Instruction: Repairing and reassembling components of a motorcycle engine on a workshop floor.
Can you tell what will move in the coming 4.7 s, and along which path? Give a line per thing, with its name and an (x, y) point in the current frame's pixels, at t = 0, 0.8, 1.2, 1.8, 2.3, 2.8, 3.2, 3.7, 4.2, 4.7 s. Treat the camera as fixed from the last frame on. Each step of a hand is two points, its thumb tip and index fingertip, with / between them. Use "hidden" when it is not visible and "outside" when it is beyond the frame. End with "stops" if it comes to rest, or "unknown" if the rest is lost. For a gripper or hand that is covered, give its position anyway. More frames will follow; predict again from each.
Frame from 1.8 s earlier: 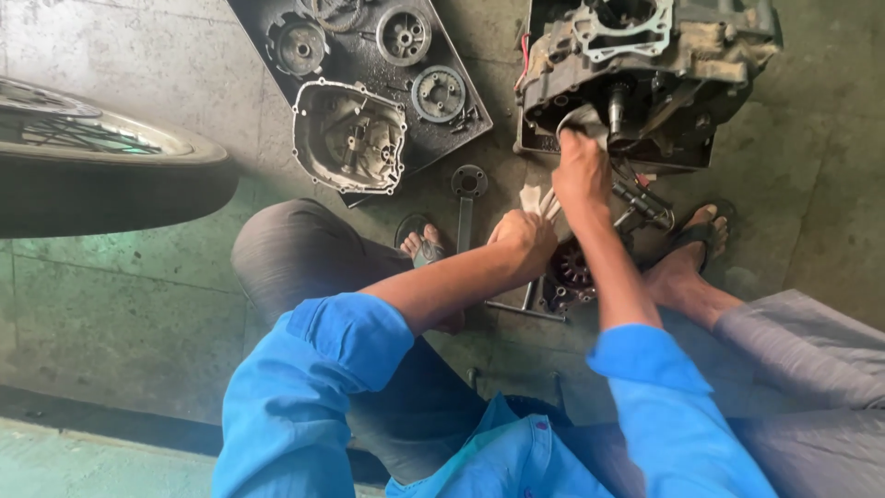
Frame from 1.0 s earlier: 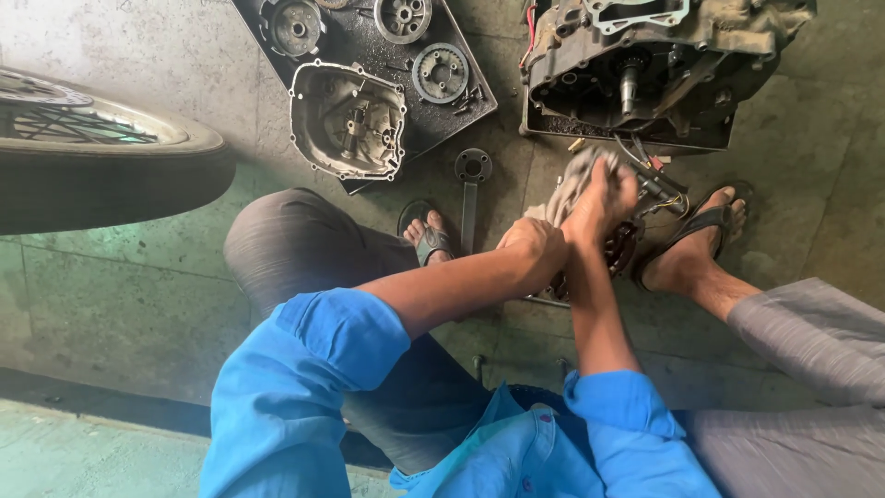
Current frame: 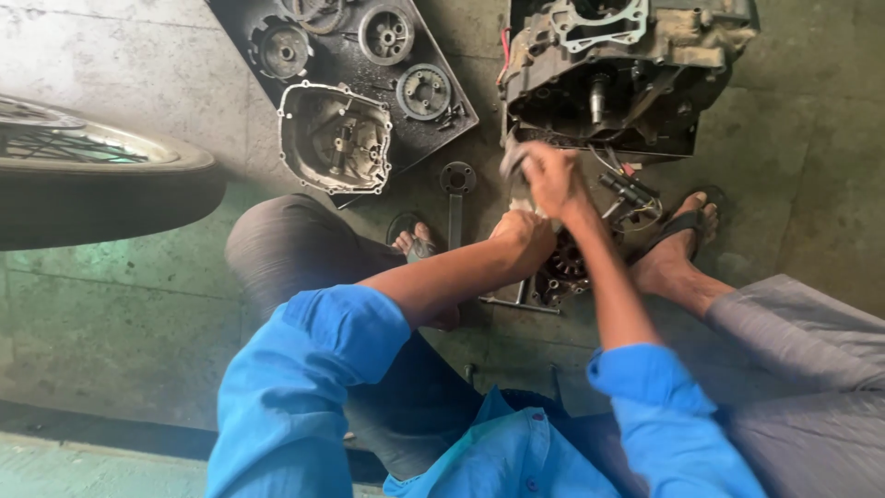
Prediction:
dirty white rag: (517, 177) (531, 183) (563, 152) (521, 193) (590, 135) (548, 184) (558, 178) (531, 202) (528, 194) (544, 204)
left hand: (525, 255)/(525, 247) (523, 260)/(524, 253) (517, 241)/(516, 237) (501, 264)/(513, 247) (519, 260)/(518, 243) (523, 243)/(521, 240) (516, 254)/(521, 247) (526, 247)/(518, 241) (512, 252)/(514, 241) (497, 251)/(509, 239)
right hand: (529, 160)/(518, 161) (557, 152)/(563, 134) (567, 151)/(565, 143) (531, 193)/(522, 190) (566, 153)/(564, 136) (565, 153)/(581, 117) (569, 168)/(574, 148) (552, 156)/(550, 137) (557, 166)/(563, 128) (539, 203)/(541, 201)

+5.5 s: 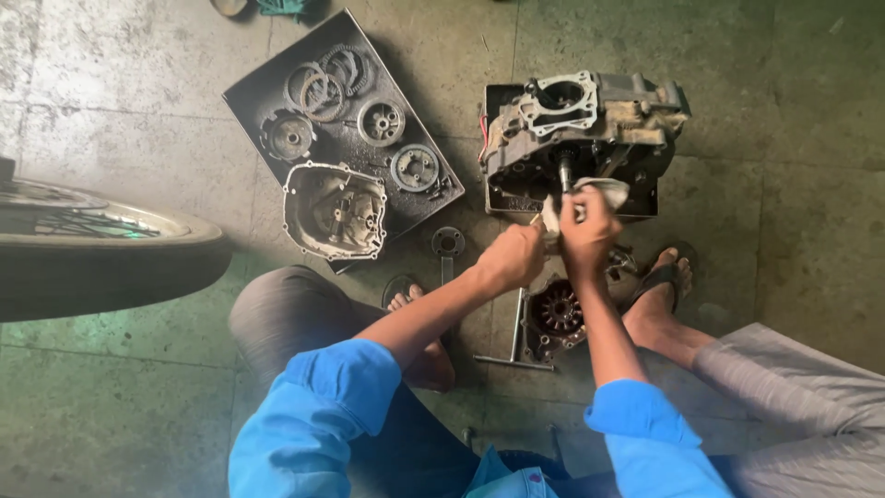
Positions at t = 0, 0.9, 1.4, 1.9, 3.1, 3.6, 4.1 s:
dirty white rag: (578, 202) (507, 253) (498, 305) (495, 288) (477, 302) stops
T-handle socket wrench: (519, 321) (519, 321) (528, 303) (527, 295) (584, 273) (578, 249) (576, 243)
left hand: (541, 249)/(535, 236) (498, 251)/(481, 243) (478, 287)/(471, 275) (488, 288)/(487, 285) (581, 226)/(585, 231) (566, 225)/(567, 209) (570, 222)/(566, 205)
right hand: (579, 191)/(586, 202) (519, 270)/(517, 270) (514, 348)/(517, 348) (506, 345)/(518, 339) (576, 305)/(570, 306) (566, 277)/(562, 278) (564, 271)/(560, 265)

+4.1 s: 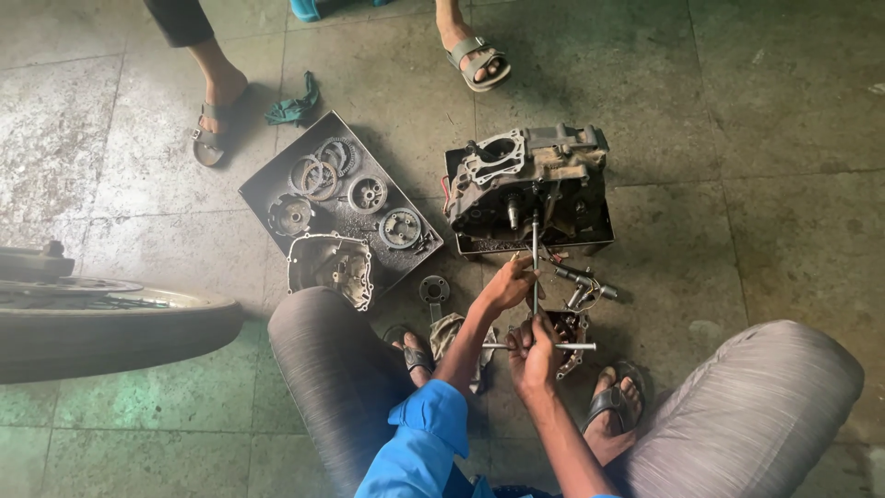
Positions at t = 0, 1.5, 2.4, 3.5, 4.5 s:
T-handle socket wrench: (535, 286) (540, 284) (538, 283) (556, 279) (557, 280)
left hand: (539, 272)/(536, 258) (588, 365)/(576, 346) (572, 340)/(569, 342) (608, 333)/(590, 332) (567, 308)/(547, 337)
right hand: (536, 315)/(532, 310) (545, 304)/(530, 284) (544, 306)/(535, 310) (560, 325)/(570, 311) (550, 333)/(564, 317)

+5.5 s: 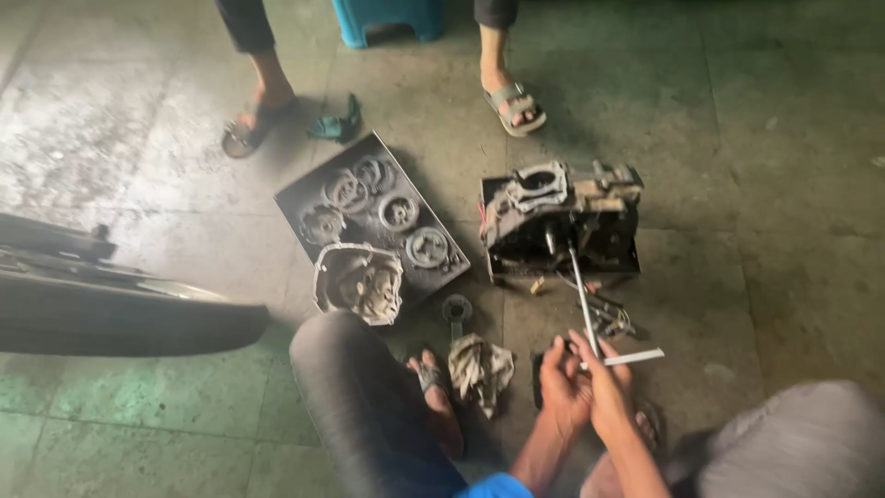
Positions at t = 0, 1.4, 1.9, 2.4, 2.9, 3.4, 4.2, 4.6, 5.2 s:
T-handle socket wrench: (585, 307) (588, 327) (584, 332) (587, 337) (585, 332) (587, 341) (579, 342) (581, 337) (583, 330)
left hand: (557, 340)/(563, 349) (587, 316)/(600, 325) (583, 317)/(600, 328) (584, 315)/(603, 326) (588, 315)/(603, 323) (587, 313)/(603, 323) (582, 307)/(602, 313) (583, 303)/(606, 309) (593, 326)/(603, 317)
right hand: (580, 347)/(579, 335) (623, 408)/(633, 376) (602, 416)/(625, 366) (632, 419)/(633, 395) (608, 428)/(618, 378) (555, 449)/(565, 451) (541, 451)/(532, 403) (553, 451)/(553, 397) (578, 392)/(586, 367)

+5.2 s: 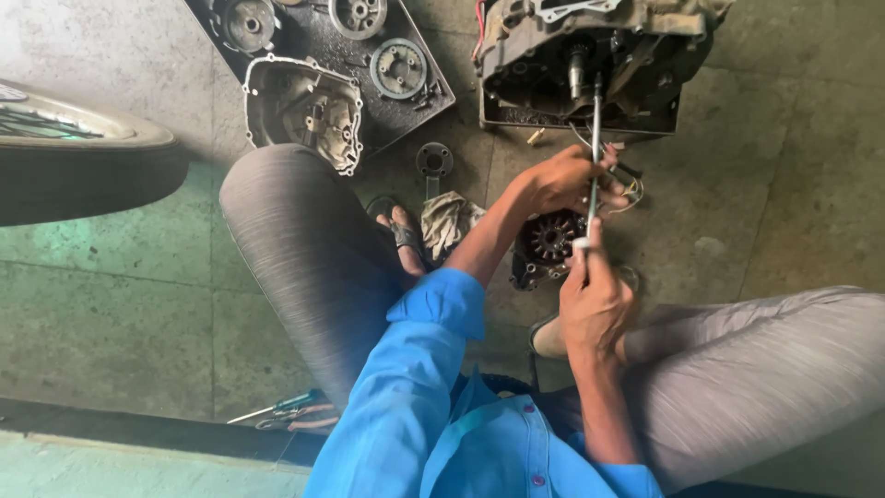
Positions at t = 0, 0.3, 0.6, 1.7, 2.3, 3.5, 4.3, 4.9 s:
T-handle socket wrench: (595, 173) (602, 173) (602, 170) (588, 176) (553, 173) (539, 210) (551, 215) (506, 183)
engine bolt: hidden hidden hidden hidden hidden hidden (592, 85) (540, 199)
left hand: (605, 167)/(618, 156) (607, 168)/(620, 157) (614, 153)/(631, 158) (606, 147)/(610, 163) (576, 189)/(574, 184) (541, 247)/(524, 233) (554, 244)/(538, 236) (542, 187)/(554, 206)
right hand: (579, 247)/(595, 219) (567, 281)/(573, 258) (615, 292)/(643, 237) (590, 279)/(590, 259) (614, 115)/(614, 107) (596, 76)/(600, 78) (606, 119)/(605, 113) (552, 222)/(558, 214)

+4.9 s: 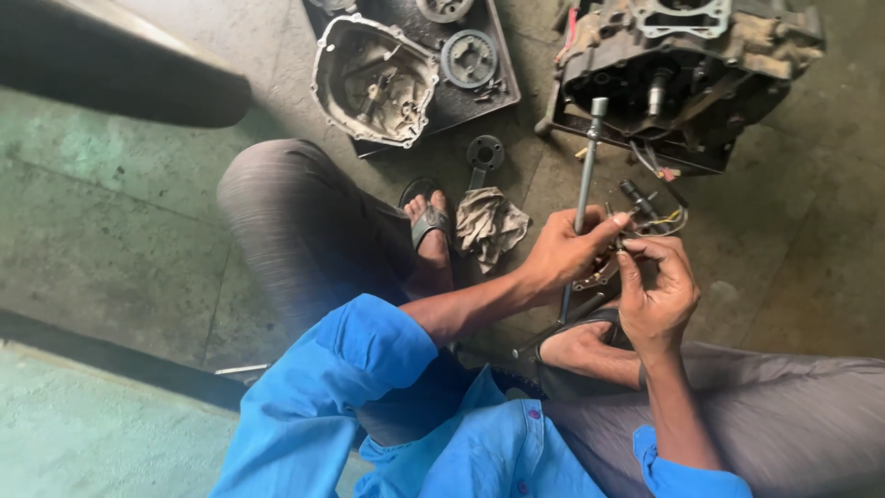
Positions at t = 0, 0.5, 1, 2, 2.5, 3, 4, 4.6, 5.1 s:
T-handle socket wrench: (582, 201) (476, 212) (453, 206) (462, 193) (564, 220) (579, 209) (600, 211) (588, 206) (590, 188)
engine bolt: (614, 225) (505, 168) (444, 116) hidden hidden hidden hidden hidden hidden
left hand: (621, 214)/(624, 235) (483, 195)/(482, 200) (458, 199)/(461, 201) (471, 192)/(467, 195) (568, 207)/(560, 203) (585, 214)/(572, 188) (633, 281)/(590, 227) (591, 276)/(560, 215) (597, 289)/(602, 283)
right hand: (622, 251)/(631, 245) (512, 184)/(516, 179) (451, 114)/(451, 106) (497, 201)/(496, 191) (575, 278)/(566, 299) (582, 253)/(577, 264) (581, 252)/(569, 207) (583, 244)/(571, 228) (558, 236)/(560, 230)

